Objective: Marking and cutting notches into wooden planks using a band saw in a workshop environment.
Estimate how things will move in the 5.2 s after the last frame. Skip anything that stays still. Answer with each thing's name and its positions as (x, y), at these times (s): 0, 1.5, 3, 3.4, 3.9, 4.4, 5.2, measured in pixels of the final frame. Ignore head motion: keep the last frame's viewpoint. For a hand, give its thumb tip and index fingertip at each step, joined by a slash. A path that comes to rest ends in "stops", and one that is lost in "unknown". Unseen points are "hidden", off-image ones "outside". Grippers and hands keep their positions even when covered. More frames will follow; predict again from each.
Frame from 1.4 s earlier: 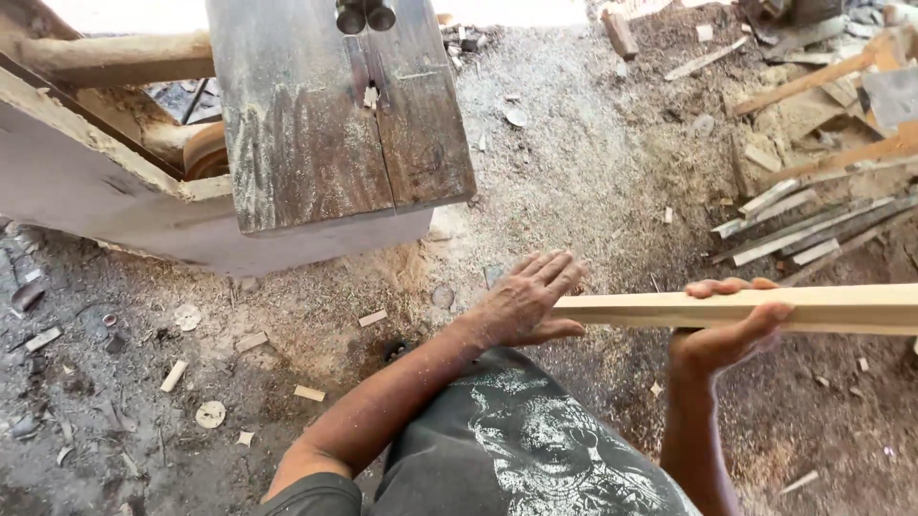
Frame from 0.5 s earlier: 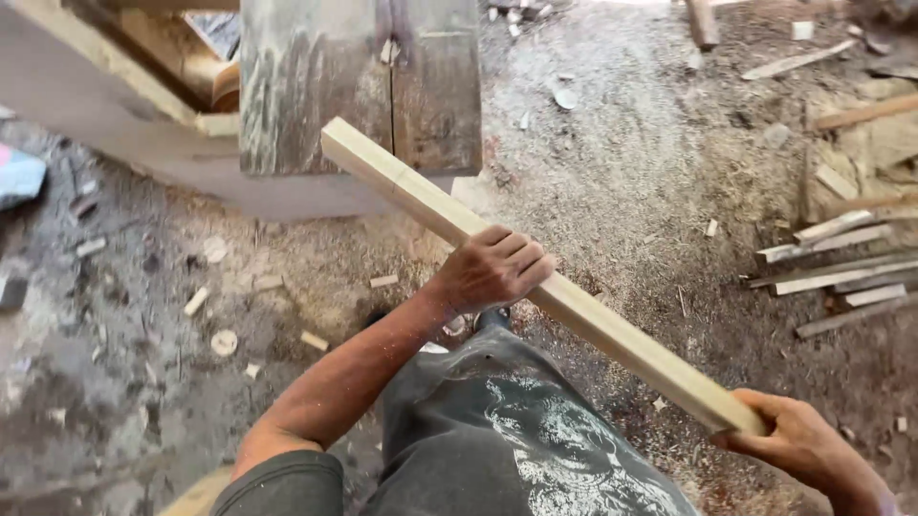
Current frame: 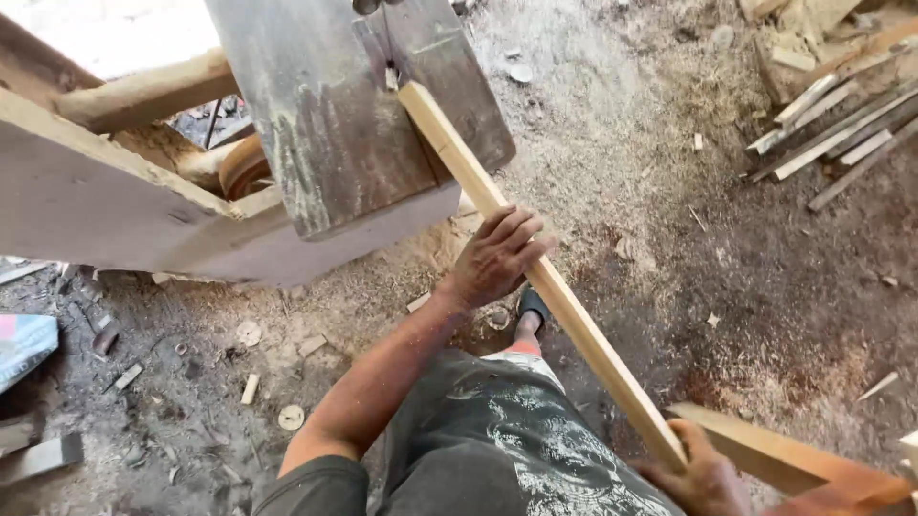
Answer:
long pale wooden plank: (571, 318) (560, 310) (556, 304) (555, 306) (560, 302) (554, 306) (557, 297)
left hand: (534, 263)/(554, 242) (516, 260)/(511, 205) (511, 264)/(507, 213) (511, 265)/(507, 213) (514, 259)/(505, 207) stops
right hand: (644, 467)/(675, 432) (608, 454)/(627, 392) (616, 452)/(638, 392) (615, 457)/(635, 395) (621, 446)/(640, 388) (603, 454)/(628, 394) (612, 441)/(636, 384)

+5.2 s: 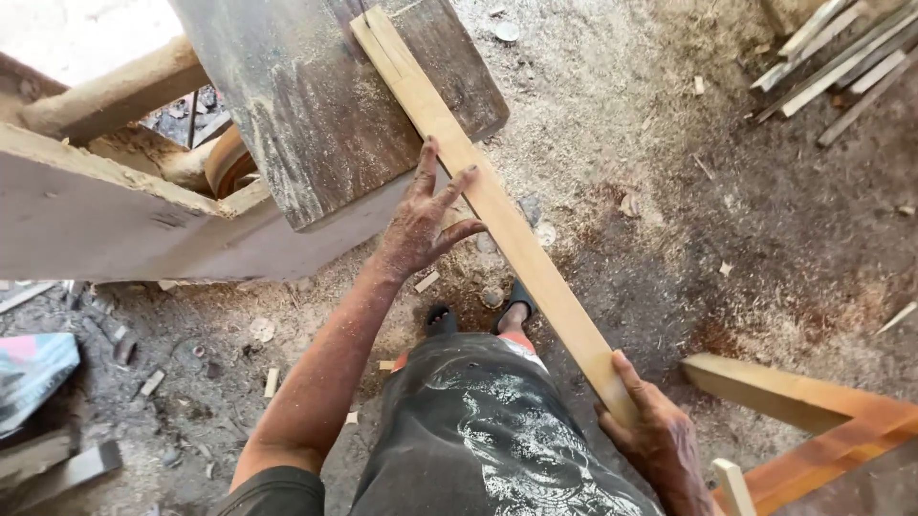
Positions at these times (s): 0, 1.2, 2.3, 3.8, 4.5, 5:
long pale wooden plank: (534, 268) (533, 268) (524, 265) (521, 252) (521, 254) (528, 254)
left hand: (483, 230)/(473, 174) (478, 221)/(466, 166) (471, 218)/(462, 162) (464, 203)/(455, 155) (460, 197)/(460, 161) (460, 197)/(463, 166)
right hand: (598, 411)/(622, 353) (597, 400)/(616, 342) (583, 398)/(605, 341) (576, 381)/(600, 325) (573, 375)/(596, 320) (584, 369)/(600, 311)

